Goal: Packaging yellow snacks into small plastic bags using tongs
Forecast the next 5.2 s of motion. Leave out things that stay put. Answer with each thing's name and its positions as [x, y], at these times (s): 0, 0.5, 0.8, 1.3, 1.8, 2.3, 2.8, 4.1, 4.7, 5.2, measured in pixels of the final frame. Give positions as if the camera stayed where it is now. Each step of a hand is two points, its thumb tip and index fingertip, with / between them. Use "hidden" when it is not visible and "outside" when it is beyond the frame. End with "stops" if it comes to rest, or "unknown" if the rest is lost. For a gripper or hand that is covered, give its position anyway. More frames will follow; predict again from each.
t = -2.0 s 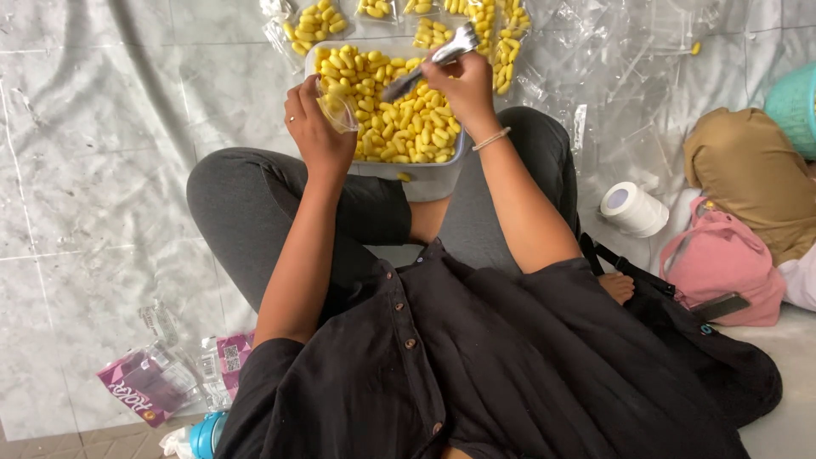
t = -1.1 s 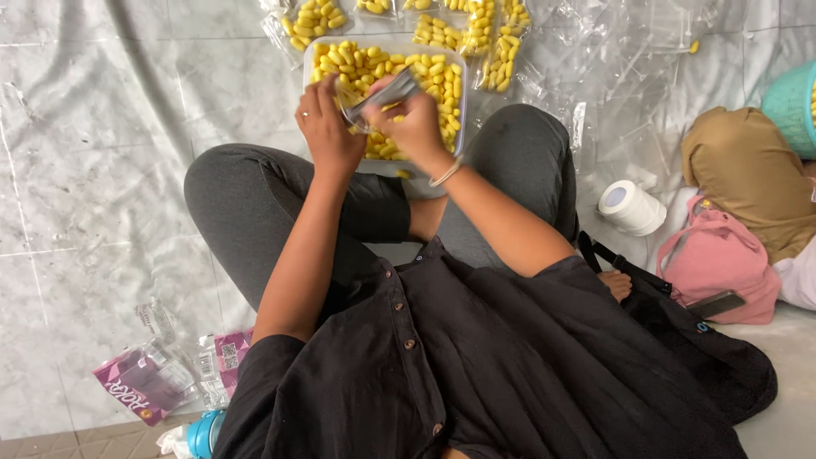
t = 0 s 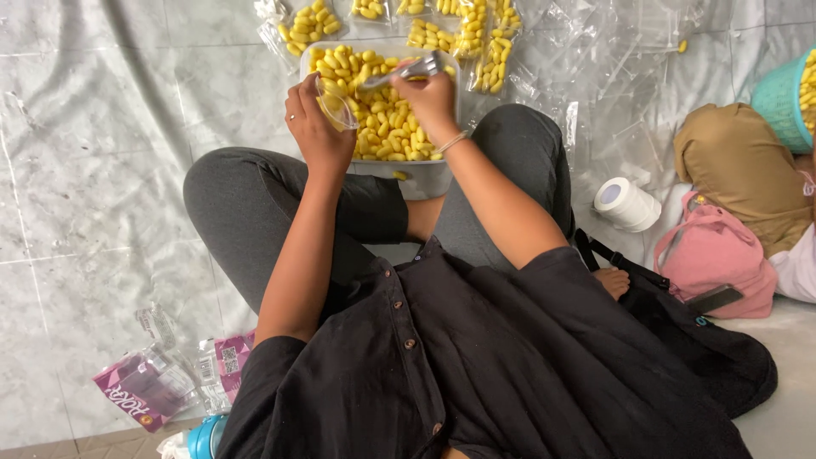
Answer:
metal tongs: [404, 73] [408, 73] [396, 82] [421, 68] [420, 60] [383, 94] [415, 78] [437, 58] [417, 60] [375, 96]
small clear plastic bag of yellow snacks: [335, 107] [338, 105] [338, 106] [335, 103] [337, 103] [354, 102] [344, 103] stops
left hand: [349, 111]/[316, 76] [345, 128]/[323, 77] [348, 123]/[322, 78] [342, 121]/[318, 75] [341, 114]/[319, 76] [357, 127]/[348, 80] [344, 123]/[327, 76] [344, 123]/[324, 74] [344, 128]/[326, 77] [349, 124]/[340, 79]
right hand: [395, 77]/[397, 70] [404, 75]/[407, 65] [388, 86]/[389, 76] [411, 73]/[416, 63] [413, 62]/[417, 54] [366, 106]/[362, 94] [404, 88]/[405, 72] [434, 59]/[435, 49] [409, 64]/[409, 54] [360, 116]/[352, 94]

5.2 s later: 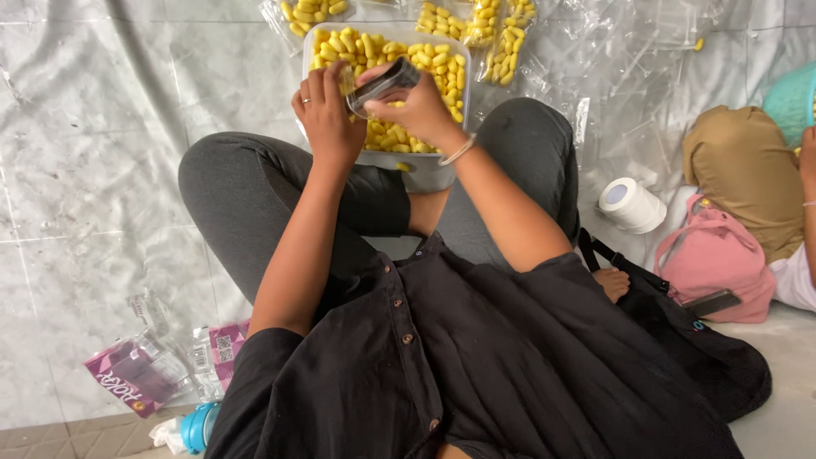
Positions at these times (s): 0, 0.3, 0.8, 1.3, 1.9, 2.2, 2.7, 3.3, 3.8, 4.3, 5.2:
metal tongs: [383, 85] [439, 49] [421, 69] [438, 44] [414, 60] [422, 62] [427, 51] [384, 78] [461, 46] [459, 51] [389, 82]
left hand: [353, 112]/[346, 65] [346, 115]/[333, 60] [344, 117]/[330, 62] [345, 110]/[332, 60] [346, 116]/[335, 59] [345, 110]/[334, 59] [346, 104]/[329, 59] [351, 115]/[340, 63] [350, 109]/[330, 60] [344, 100]/[335, 61] [351, 117]/[340, 64]
right hand: [365, 105]/[358, 82] [432, 54]/[435, 38] [409, 81]/[401, 61] [435, 48]/[437, 34] [406, 68]/[401, 52] [414, 71]/[419, 56] [421, 50]/[422, 43] [369, 95]/[364, 73] [450, 53]/[459, 53] [445, 50]/[456, 58] [375, 96]/[373, 74]

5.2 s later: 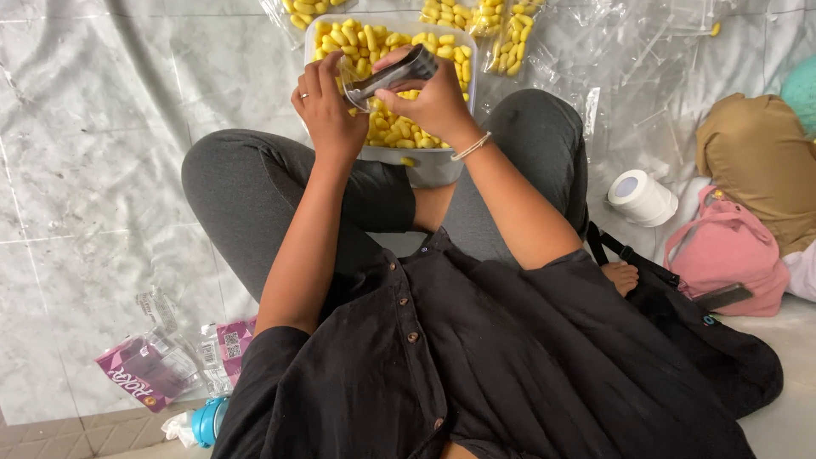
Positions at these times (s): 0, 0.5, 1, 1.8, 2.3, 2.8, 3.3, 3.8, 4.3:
metal tongs: [391, 77] [426, 32] [429, 35] [373, 84] [417, 43] [409, 49] [411, 48] [431, 25] [403, 87]
small clear plastic bag of yellow snacks: [352, 84] [348, 83] [345, 82] [342, 85] [341, 83] [345, 112] [348, 105] [350, 103] [352, 97]
left hand: [354, 112]/[341, 58] [352, 99]/[329, 52] [346, 111]/[329, 54] [353, 98]/[337, 60] [346, 99]/[328, 52] [363, 108]/[338, 87] [364, 99]/[330, 72] [363, 94]/[332, 66] [366, 103]/[334, 63]
right hand: [377, 91]/[375, 68] [418, 40]/[423, 21] [425, 38]/[429, 21] [354, 102]/[353, 79] [412, 49]/[412, 32] [398, 55]/[405, 40] [397, 55]/[404, 37] [427, 27]/[435, 16] [400, 96]/[385, 73]

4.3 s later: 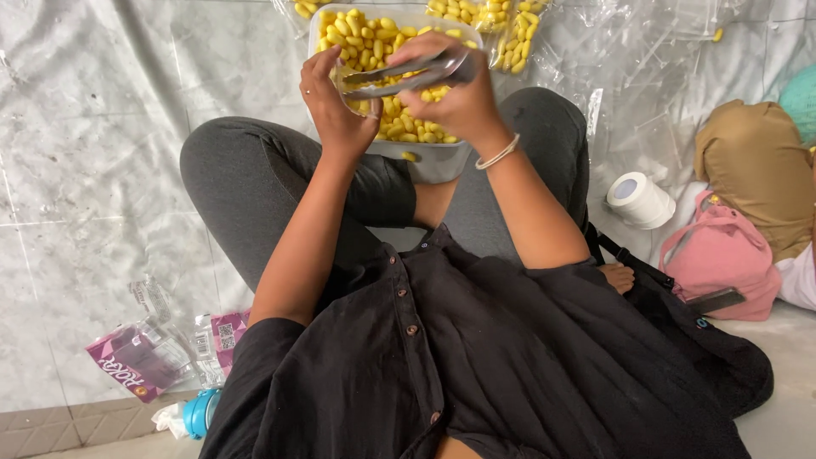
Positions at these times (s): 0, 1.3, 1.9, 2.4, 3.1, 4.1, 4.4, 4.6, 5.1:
metal tongs: [408, 77] [427, 26] [391, 64] [443, 23] [433, 37] [428, 31] [410, 41] [419, 34] [416, 35]
small clear plastic bag of yellow snacks: [354, 87] [343, 80] [360, 82] [352, 77] [351, 78] [339, 75] [343, 79] stops
left hand: [368, 94]/[337, 51] [357, 87]/[324, 42] [376, 95]/[352, 46] [360, 87]/[337, 39] [362, 89]/[335, 40] [354, 83]/[321, 38] [356, 85]/[324, 42] stops
right hand: [404, 86]/[390, 62] [419, 34]/[420, 15] [378, 78]/[375, 54] [433, 33]/[435, 12] [427, 42]/[426, 25] [418, 44]/[418, 25] [397, 47]/[402, 32] [406, 43]/[408, 32] [404, 42]/[407, 29]

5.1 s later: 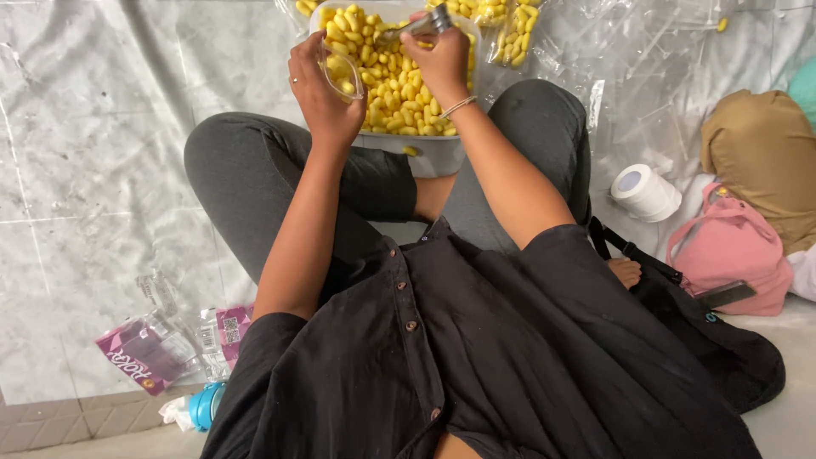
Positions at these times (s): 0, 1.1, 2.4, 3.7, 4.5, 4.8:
metal tongs: [417, 27] [420, 11] [398, 44] [395, 41] [424, 32] [419, 19]
small clear plastic bag of yellow snacks: [342, 71] [345, 71] [353, 73] [345, 75] [357, 91] [353, 88]
left hand: [357, 79]/[323, 36] [356, 84]/[328, 35] [367, 94]/[339, 39] [361, 88]/[326, 40] [303, 57]/[322, 28] [308, 53]/[326, 29]
right hand: [405, 33]/[408, 21] [434, 7]/[440, 2] [385, 52]/[386, 39] [380, 55]/[379, 35] [420, 29]/[429, 28] [404, 29]/[408, 19]

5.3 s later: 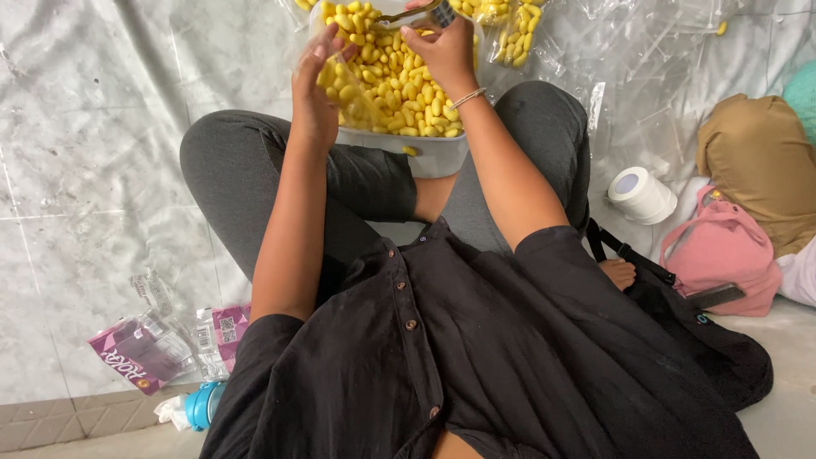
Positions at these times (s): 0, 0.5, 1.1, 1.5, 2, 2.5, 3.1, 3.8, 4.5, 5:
metal tongs: [417, 17] [425, 36] [413, 8] [400, 17] [396, 26] [402, 13] [396, 25] [402, 29] [441, 71] [427, 103]
small clear plastic bag of yellow snacks: [348, 87] [352, 75] [345, 65] [342, 63] [345, 62] [344, 61] [335, 62] [339, 61] [349, 75] [390, 101]
left hand: [326, 54]/[336, 23] [368, 78]/[351, 34] [354, 70]/[337, 29] [353, 71]/[332, 27] [355, 80]/[329, 26] [355, 73]/[330, 24] [344, 57]/[316, 23] [352, 64]/[316, 22] [309, 45]/[339, 28] [365, 66]/[383, 72]
right hand: [403, 26]/[406, 13] [437, 26]/[446, 16] [411, 12]/[414, 21] [387, 27]/[388, 10] [390, 27]/[392, 18] [415, 5]/[422, 17] [393, 33]/[387, 11] [394, 39]/[395, 14] [475, 88]/[423, 63] [437, 86]/[419, 71]

